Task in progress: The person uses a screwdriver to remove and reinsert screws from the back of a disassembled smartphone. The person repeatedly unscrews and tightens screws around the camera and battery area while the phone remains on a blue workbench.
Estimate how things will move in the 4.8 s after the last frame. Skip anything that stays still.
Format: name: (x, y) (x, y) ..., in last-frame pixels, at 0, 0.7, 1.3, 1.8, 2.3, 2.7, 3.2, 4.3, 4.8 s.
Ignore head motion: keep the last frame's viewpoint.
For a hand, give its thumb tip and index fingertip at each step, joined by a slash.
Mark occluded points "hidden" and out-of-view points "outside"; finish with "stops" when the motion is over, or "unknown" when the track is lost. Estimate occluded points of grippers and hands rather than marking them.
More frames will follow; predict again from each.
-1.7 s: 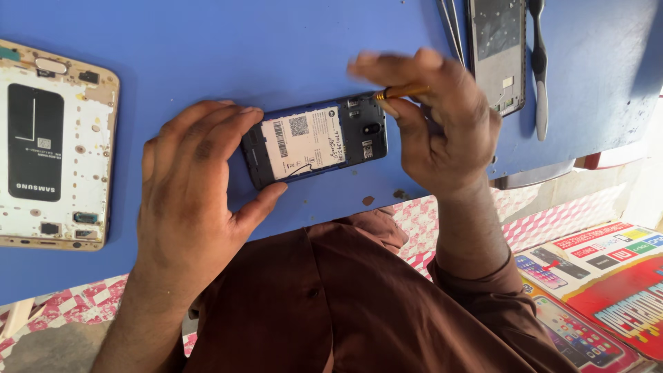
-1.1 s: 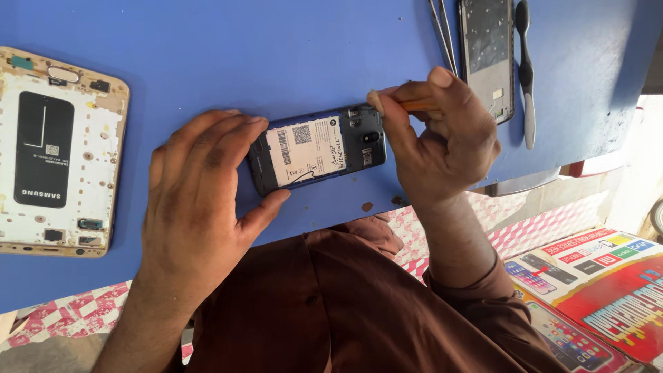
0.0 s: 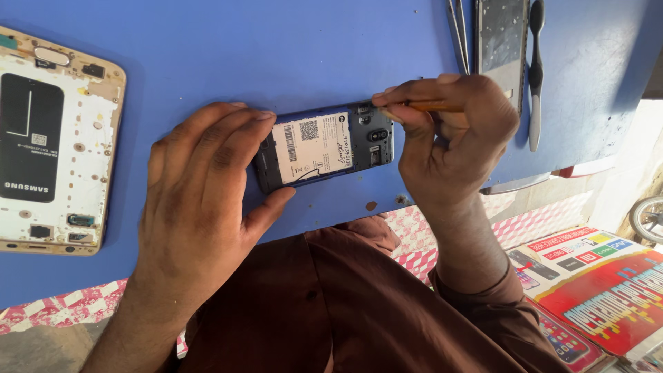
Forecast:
orange precision screwdriver: (432, 106) (415, 106) (407, 104) (390, 93) (408, 88) (355, 103) (339, 103) hidden (362, 106)
black smartphone with white label: (323, 145) (308, 148) (303, 145) (297, 140) (296, 136) (272, 153) (268, 149) (252, 155) (255, 150)
left hand: (293, 194)/(263, 120) (280, 194)/(245, 123) (276, 194)/(237, 120) (272, 189)/(229, 115) (271, 188)/(226, 110) (249, 203)/(203, 127) (253, 197)/(209, 126) (242, 200)/(192, 132) (242, 196)/(195, 127)
right hand: (400, 96)/(448, 87) (385, 91)/(427, 82) (373, 90)/(415, 76) (379, 73)/(408, 60) (376, 79)/(420, 70) (401, 106)/(380, 90) (384, 100)/(374, 97) (385, 117)/(362, 101) (347, 109)/(376, 112)

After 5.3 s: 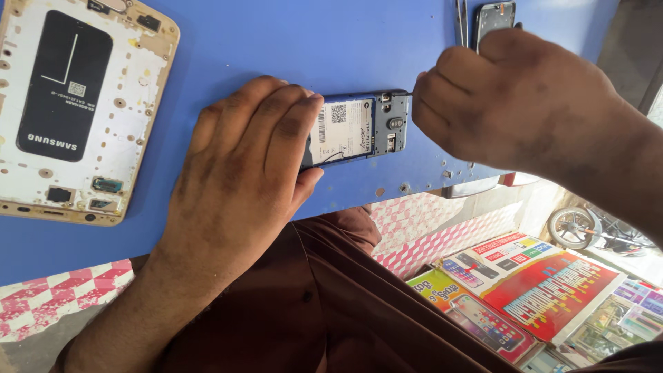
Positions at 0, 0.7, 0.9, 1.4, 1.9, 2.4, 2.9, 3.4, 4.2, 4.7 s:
orange precision screwdriver: (410, 94) (394, 96) (387, 99) (382, 97) (385, 95) (524, 132) (546, 131) (515, 131) (518, 121) (525, 133)
black smartphone with white label: (348, 128) (332, 129) (331, 130) (326, 129) (322, 126) (340, 127) (339, 125) (337, 134) (336, 135) (332, 133)
left hand: (319, 173)/(310, 100) (300, 172)/(288, 100) (297, 175)/(282, 105) (292, 165)/(280, 101) (286, 165)/(272, 96) (308, 173)/(303, 93) (337, 155)/(328, 82) (344, 142)/(320, 84) (342, 129)/(318, 83) (335, 134)/(319, 93)
right hand: (457, 92)/(465, 101) (398, 108)/(427, 109) (435, 120)/(413, 106) (422, 102)/(408, 98) (390, 98)/(421, 107) (549, 107)/(529, 95) (576, 137)/(536, 132) (511, 122)/(502, 114) (528, 114)/(522, 103) (521, 125)/(518, 124)

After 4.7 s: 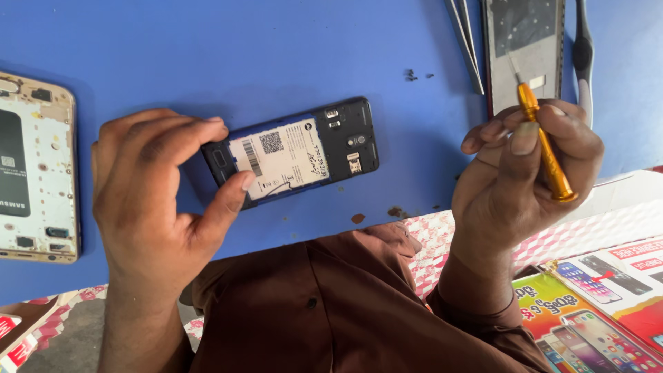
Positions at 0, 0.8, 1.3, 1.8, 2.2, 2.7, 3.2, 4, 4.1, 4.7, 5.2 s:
orange precision screwdriver: (543, 143) (548, 161) (559, 158) (540, 176) (497, 258) (440, 263) (429, 265) (515, 358) outside (489, 271) (465, 213)
black smartphone with white label: (290, 154) (310, 155) stops
left hand: (254, 170)/(212, 135) (398, 88)/(397, 103) (435, 57)/(421, 97) (432, 157)/(426, 156) (354, 256)/(349, 242) (206, 294)/(188, 274) (147, 313)/(134, 296) (271, 302)/(240, 307) (283, 305)/(252, 309) (235, 287)/(211, 274) (308, 206)/(277, 200)
right hand: (534, 132)/(536, 128) (563, 152)/(534, 155) (577, 150)/(543, 148) (556, 170)/(530, 163) (491, 268)/(474, 249) (419, 282)/(424, 269) (410, 256)/(421, 256) (469, 357)/(459, 319) outside/(488, 348) (516, 313)/(471, 241) (489, 230)/(467, 196)

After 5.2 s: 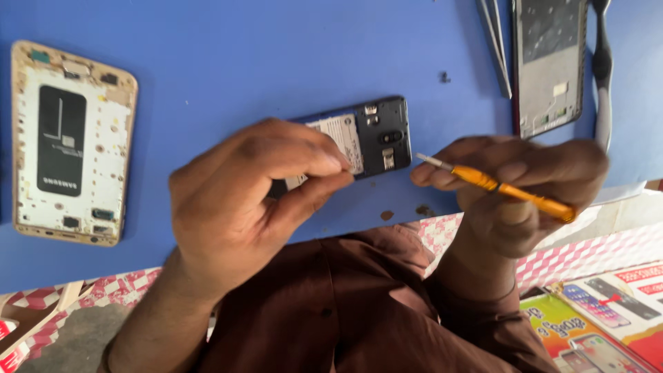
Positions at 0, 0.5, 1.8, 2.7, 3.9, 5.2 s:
orange precision screwdriver: (499, 188) (488, 182) (486, 155) (483, 147) (470, 159) (521, 125)
left hand: (346, 175)/(321, 162) (367, 163)/(348, 138) (373, 141)/(355, 118) (376, 138)/(355, 124) (364, 141)/(328, 124) (372, 132)/(445, 76)
right hand: (526, 201)/(500, 172) (525, 192)/(479, 163) (530, 138)/(486, 140) (514, 155)/(495, 127) (482, 180)/(476, 141) (515, 118)/(513, 104)

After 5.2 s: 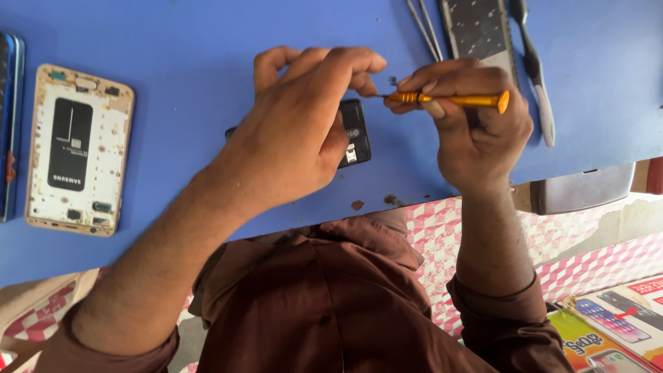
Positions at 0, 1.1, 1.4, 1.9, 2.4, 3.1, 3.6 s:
orange precision screwdriver: (443, 99) (436, 92) (435, 96) (433, 101) (430, 104) (433, 98) (434, 98)
left hand: (330, 122)/(376, 65) (338, 128)/(358, 64) (330, 127)/(354, 62) (332, 126)/(349, 56) (342, 125)/(353, 56) (349, 130)/(345, 81) (349, 133)/(339, 87)
right hand: (434, 92)/(437, 85) (417, 98)/(431, 76) (413, 102)/(430, 77) (408, 103)/(427, 85) (409, 109)/(427, 86) (417, 101)/(427, 82) (418, 102)/(430, 80)

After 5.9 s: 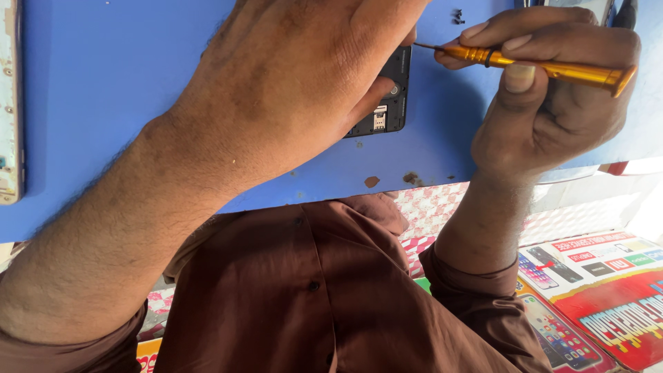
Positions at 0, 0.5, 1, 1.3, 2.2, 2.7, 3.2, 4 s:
orange precision screwdriver: (526, 64) (524, 62) (529, 67) (527, 69) (579, 54) (614, 47) (616, 44) (615, 87)
right hand: (520, 65)/(530, 35) (516, 64)/(520, 33) (520, 66)/(525, 38) (522, 70)/(524, 41) (592, 45)/(582, 33) (640, 40)/(612, 34) (646, 33)/(618, 25) (637, 88)/(628, 60)

